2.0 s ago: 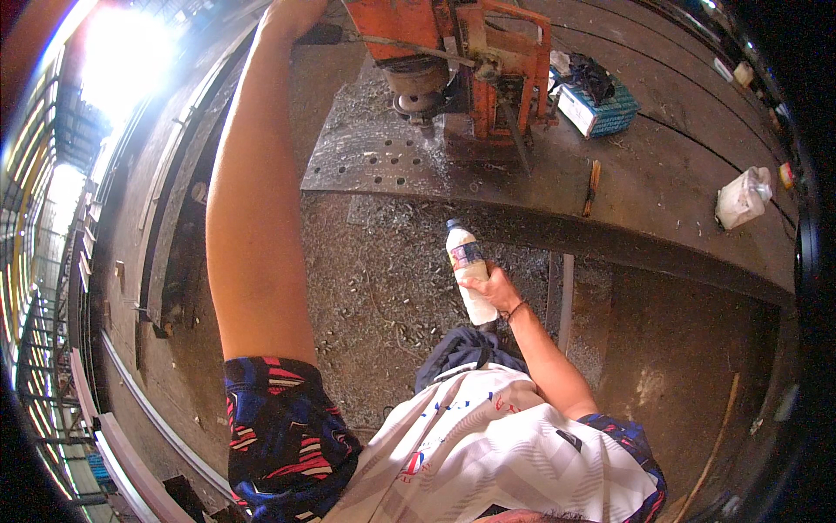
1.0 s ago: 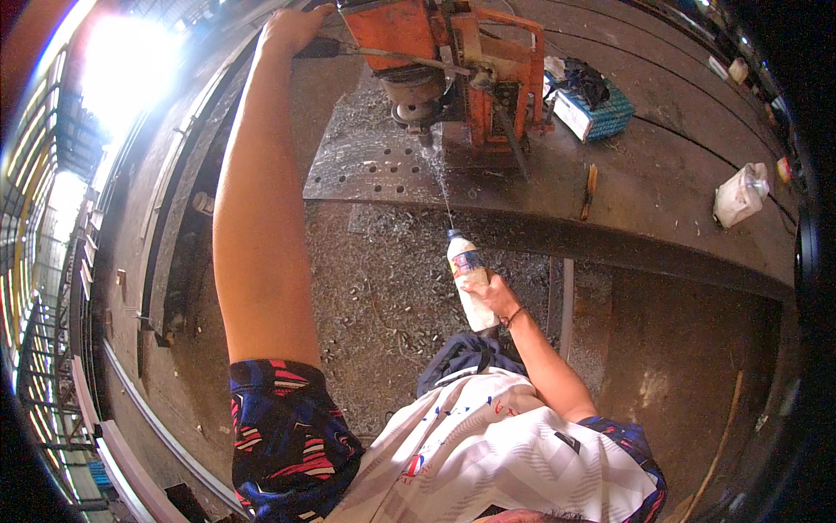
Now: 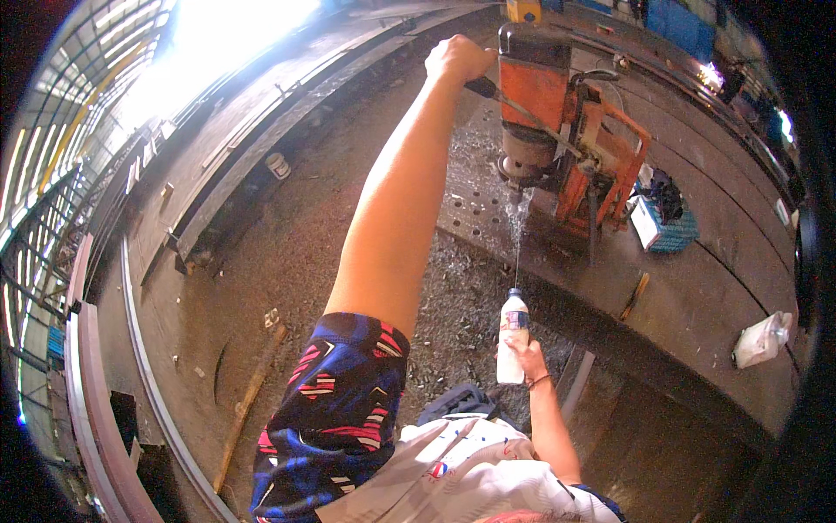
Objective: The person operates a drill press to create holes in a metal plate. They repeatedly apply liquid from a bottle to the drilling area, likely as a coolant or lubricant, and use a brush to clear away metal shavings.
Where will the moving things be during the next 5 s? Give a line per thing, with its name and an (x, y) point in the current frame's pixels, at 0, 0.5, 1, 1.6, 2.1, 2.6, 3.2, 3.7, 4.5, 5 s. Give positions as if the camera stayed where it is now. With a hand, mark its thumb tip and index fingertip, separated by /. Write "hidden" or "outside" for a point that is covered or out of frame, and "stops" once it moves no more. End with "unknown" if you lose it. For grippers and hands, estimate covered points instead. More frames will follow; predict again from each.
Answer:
drill feed lever with black grip: (533, 118) (528, 117) (521, 116) stops
left hand: (496, 55)/(465, 56) (493, 56)/(461, 57) (487, 55)/(459, 56) (486, 52)/(453, 58) (477, 52)/(449, 65) (484, 55)/(459, 66) (470, 55)/(441, 64) (482, 57)/(449, 61) stops
right hand: (509, 340)/(508, 333) (504, 344)/(504, 337) (503, 343)/(502, 336) (498, 343)/(501, 336) (490, 345)/(494, 340) (492, 343)/(496, 334) stops

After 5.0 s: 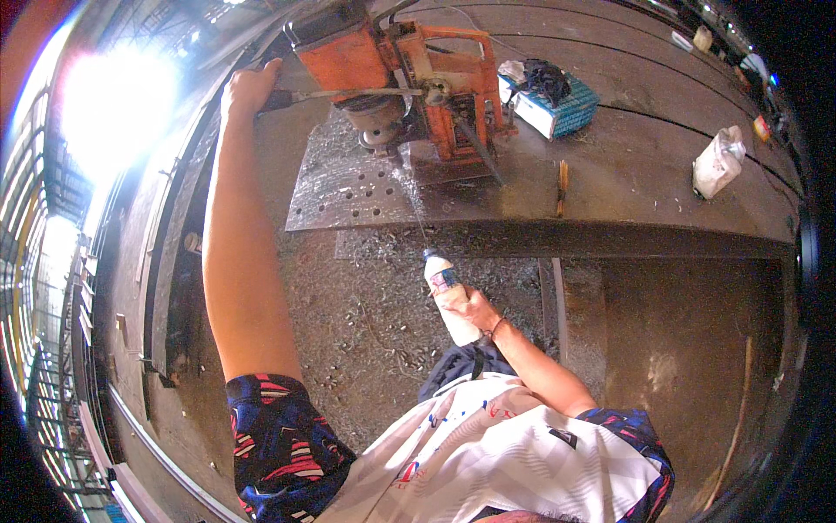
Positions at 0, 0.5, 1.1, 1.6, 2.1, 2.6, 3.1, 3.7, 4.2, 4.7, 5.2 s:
plastic bottle of milky coolant: (451, 298) (453, 298) (452, 298) (468, 269) (481, 251) (391, 281) (391, 273) (398, 278) stops
drill feed lever with black grip: (345, 93) (346, 93) (347, 93) (349, 93) (334, 95) (334, 95) (328, 85) (334, 94) (324, 98) (323, 94) (328, 84)
left hand: (280, 62)/(264, 82) (281, 62)/(268, 86) (281, 64)/(263, 83) (278, 64)/(258, 81) (342, 140)/(290, 135) (389, 269)/(394, 262) (394, 276)/(389, 258) (399, 274)/(412, 270) stops
right hand: (445, 303)/(444, 291) (447, 305)/(444, 298) (446, 305)/(443, 296) (459, 285)/(464, 263) (474, 267)/(479, 241) (392, 264)/(387, 239) (211, 112)/(232, 94) (244, 127)/(264, 113) (235, 125)/(254, 114) (235, 126)/(256, 111) (237, 112)/(256, 101)

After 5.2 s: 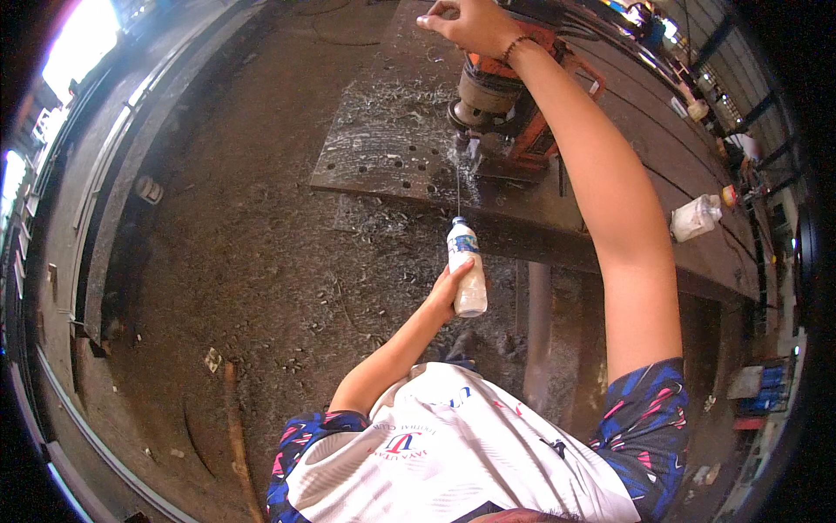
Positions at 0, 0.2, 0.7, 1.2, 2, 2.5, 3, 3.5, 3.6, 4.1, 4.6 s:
drill feed lever with black grip: (491, 52) (560, 51) (623, 80) (565, 57) (486, 71) stops
right hand: (425, 22)/(437, 25) outside (687, 31)/(678, 34) outside (422, 33)/(429, 40) (422, 31)/(428, 39) (422, 33)/(427, 40) stops

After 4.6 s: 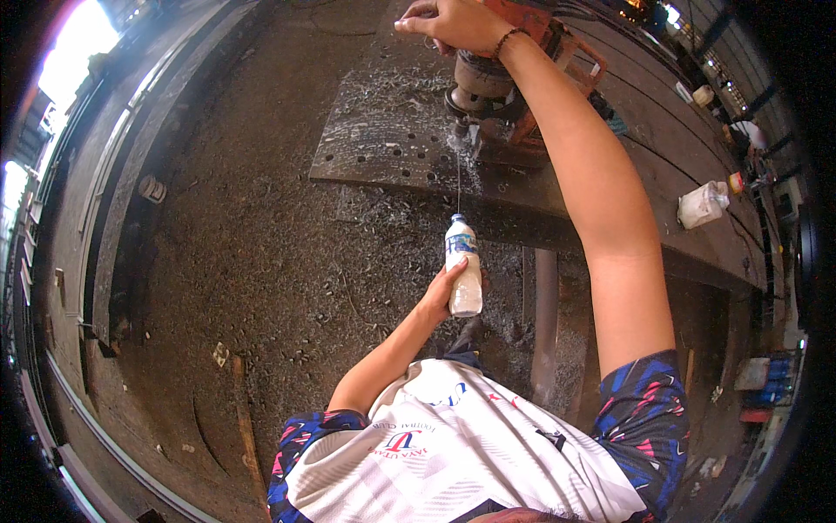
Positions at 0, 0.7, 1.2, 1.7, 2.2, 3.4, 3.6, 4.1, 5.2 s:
plastic bottle of milky coolant: (462, 265) (460, 258) (470, 217) (474, 235) (455, 254) (455, 261) stops
drill feed lever with black grip: (478, 56) (514, 59) stops
left hand: (467, 260)/(472, 259) (458, 256)/(462, 251) (475, 228)/(463, 194) (516, 60)/(509, 37) (491, 39)/(470, 32) (501, 46)/(461, 55) (501, 46)/(462, 54) (500, 50)/(467, 55) (486, 47)/(450, 52)
right hand: (404, 23)/(412, 30) (412, 42)/outside (470, 218)/(471, 199) (458, 247)/(465, 228) (444, 255)/(444, 247) (445, 260)/(445, 254) stops

